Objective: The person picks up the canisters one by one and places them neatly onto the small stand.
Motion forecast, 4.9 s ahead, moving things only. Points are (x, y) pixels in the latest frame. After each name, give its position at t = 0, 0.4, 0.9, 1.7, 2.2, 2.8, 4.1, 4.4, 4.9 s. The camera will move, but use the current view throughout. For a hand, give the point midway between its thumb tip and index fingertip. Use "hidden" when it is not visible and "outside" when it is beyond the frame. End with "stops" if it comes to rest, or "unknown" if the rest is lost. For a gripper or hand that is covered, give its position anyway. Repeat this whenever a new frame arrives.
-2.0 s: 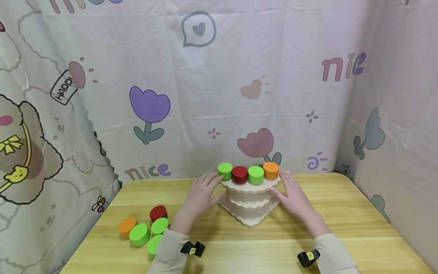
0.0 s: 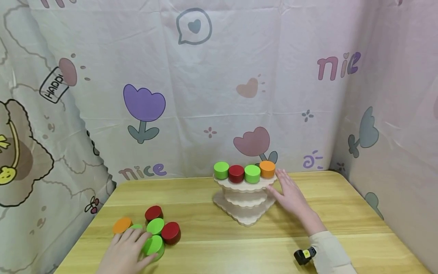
green round canister: (154, 247) (154, 247) (157, 247) (176, 247) (194, 238) (215, 222) (244, 203) (247, 202) (253, 201)
left hand: (149, 250) (148, 251) (152, 252) (173, 250) (190, 239) (210, 224) (239, 206) (242, 205) (249, 205)

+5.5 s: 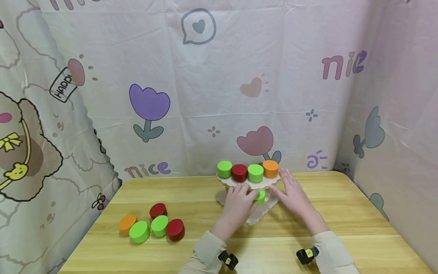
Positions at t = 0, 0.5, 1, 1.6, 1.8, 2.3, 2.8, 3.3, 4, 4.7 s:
dark red round canister: (175, 230) (175, 230) (175, 230) (175, 230) (175, 230) (175, 230) (175, 230) (176, 228) (178, 227) (197, 214)
left hand: (255, 201) (253, 202) (240, 210) (216, 227) (208, 229) (189, 230) (177, 231) (174, 231) (176, 229) (195, 216)

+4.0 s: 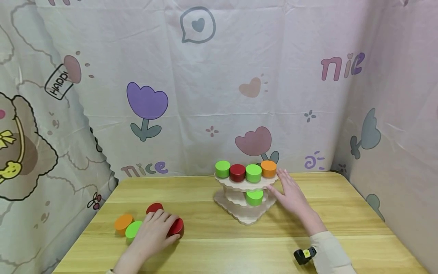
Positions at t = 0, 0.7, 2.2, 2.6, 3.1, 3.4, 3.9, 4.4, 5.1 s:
dark red round canister: (176, 228) (194, 215) (236, 199) stops
left hand: (173, 230) (193, 217) (235, 201) (237, 200) (234, 199) (224, 203) (201, 214) (179, 218) (164, 223)

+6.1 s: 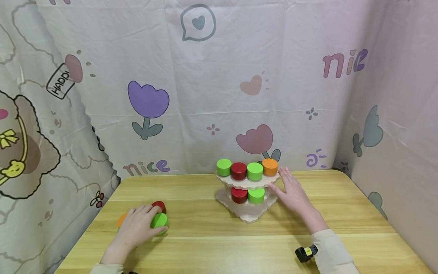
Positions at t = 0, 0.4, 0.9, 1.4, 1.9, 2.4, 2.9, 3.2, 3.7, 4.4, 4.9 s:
green round canister: (160, 222) (162, 223) (168, 223) (177, 225) (193, 226) (212, 221) (233, 221) (242, 223) (259, 224) (277, 218) (281, 220)
left hand: (158, 223) (160, 223) (167, 223) (177, 226) (193, 227) (211, 224) (233, 224) (242, 225) (257, 228) (275, 220) (277, 221)

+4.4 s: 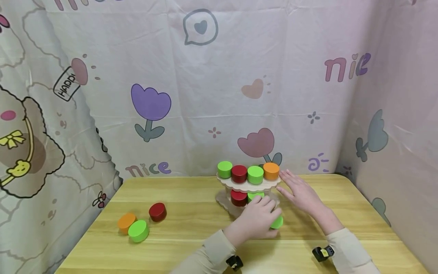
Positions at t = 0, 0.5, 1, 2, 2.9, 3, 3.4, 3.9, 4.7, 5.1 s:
green round canister: (276, 221) (280, 224) hidden hidden (272, 206) stops
left hand: (275, 224) (277, 225) (276, 217) (274, 215) (274, 230) (274, 232) (273, 234) (272, 231) (264, 235) (247, 235)

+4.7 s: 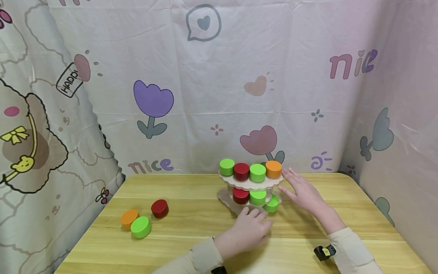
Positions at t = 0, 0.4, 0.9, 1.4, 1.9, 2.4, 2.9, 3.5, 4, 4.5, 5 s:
green round canister: (141, 227) (141, 227) (141, 227) (141, 227) (141, 227) (141, 227) (141, 227) (142, 226) (143, 227) (145, 228) (151, 228)
left hand: (266, 234) (248, 233) (227, 229) (197, 224) (173, 225) (154, 226) (140, 227) (136, 229) (136, 228) (138, 229) (145, 231)

